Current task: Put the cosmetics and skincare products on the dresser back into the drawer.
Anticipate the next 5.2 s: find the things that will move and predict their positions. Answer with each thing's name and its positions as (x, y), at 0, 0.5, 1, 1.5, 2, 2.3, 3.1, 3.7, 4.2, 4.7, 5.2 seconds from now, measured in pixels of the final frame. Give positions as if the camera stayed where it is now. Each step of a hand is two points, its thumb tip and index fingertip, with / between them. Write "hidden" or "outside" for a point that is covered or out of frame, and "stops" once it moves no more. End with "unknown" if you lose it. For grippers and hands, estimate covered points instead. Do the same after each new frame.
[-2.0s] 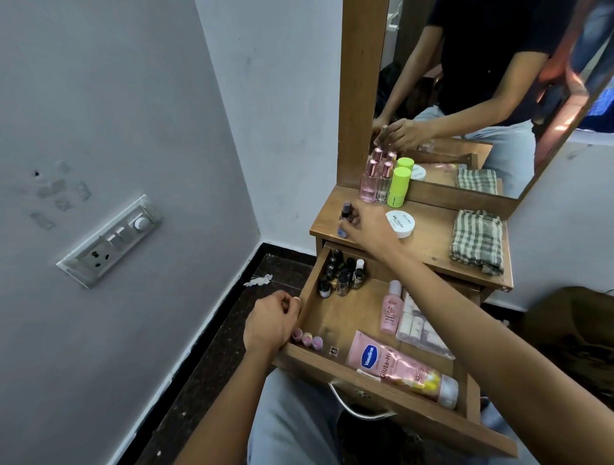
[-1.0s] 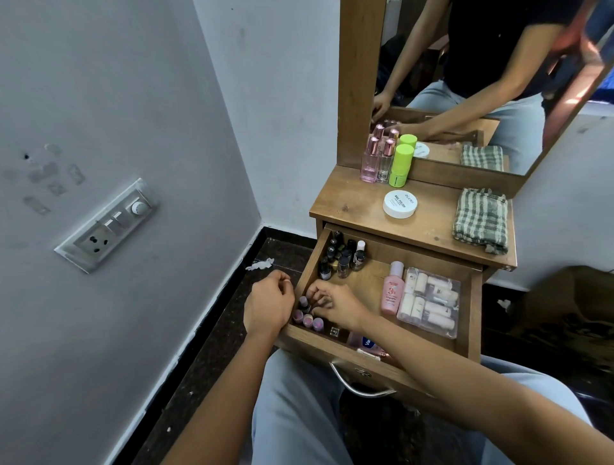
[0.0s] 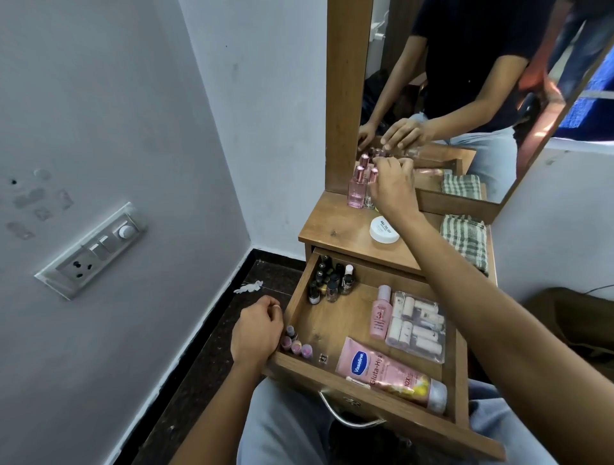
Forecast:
slim clear perfume bottle with pink cap: (371, 190) (371, 190) (369, 192) (320, 289) (306, 323) (302, 323) stops
pink perfume bottle: (357, 188) (357, 188) (357, 188) (357, 188) (357, 188) (357, 188) (357, 188) (354, 187) (323, 243) (309, 307) (306, 307)
right hand: (379, 178)/(378, 166) (372, 184)/(378, 170) (365, 191)/(372, 171) (316, 285)/(318, 265) (307, 330)/(305, 309) (312, 335)/(310, 320) (348, 211)/(348, 201) (351, 190)/(367, 175) (325, 243)/(324, 224) (312, 315)/(305, 297) (320, 321)/(317, 300)

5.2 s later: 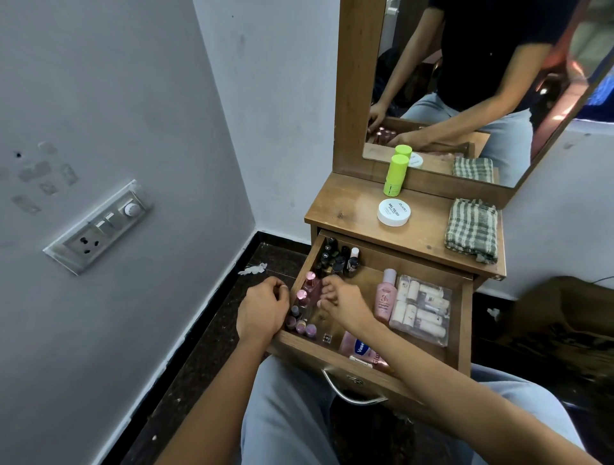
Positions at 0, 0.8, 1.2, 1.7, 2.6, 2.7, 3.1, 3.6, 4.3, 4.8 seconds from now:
round white jar: (393, 212) (393, 212) (394, 211) (380, 230) (330, 306) stops
lime green bottle: (395, 175) (395, 175) (395, 175) (395, 175) (395, 175) (395, 175) (395, 175) (394, 174) (382, 206) (371, 268)
right hand: (324, 302)/(322, 281) (343, 266)/(333, 258) (388, 223)/(389, 207) (369, 241)/(377, 228) (329, 323)/(328, 294) (328, 312)/(329, 286) (395, 174)/(403, 146) (394, 182)/(396, 156) (379, 208)/(385, 190) (368, 271)/(368, 255)

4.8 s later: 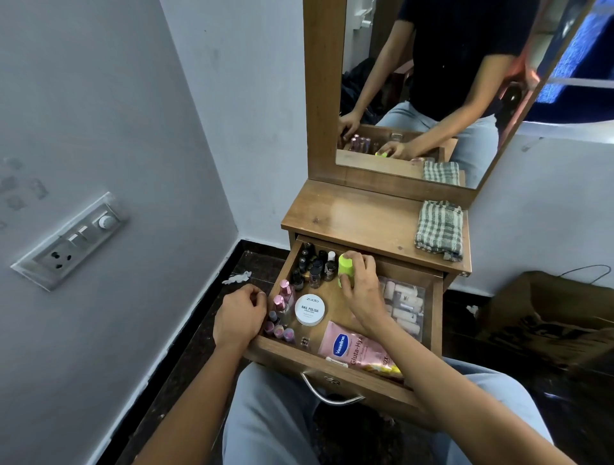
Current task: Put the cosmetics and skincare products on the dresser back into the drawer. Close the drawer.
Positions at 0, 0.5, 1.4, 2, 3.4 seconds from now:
wooden drawer with metal handle: (351, 331) (351, 331) (351, 331) (351, 333) (365, 259)
left hand: (259, 291)/(260, 293) (258, 290)/(259, 293) (259, 290)/(260, 292) (268, 290)/(266, 276) (357, 271)/(345, 241)
right hand: (344, 273)/(343, 257) (345, 276)/(344, 259) (348, 281)/(355, 260) (341, 383)/(350, 327) (381, 262)/(406, 224)

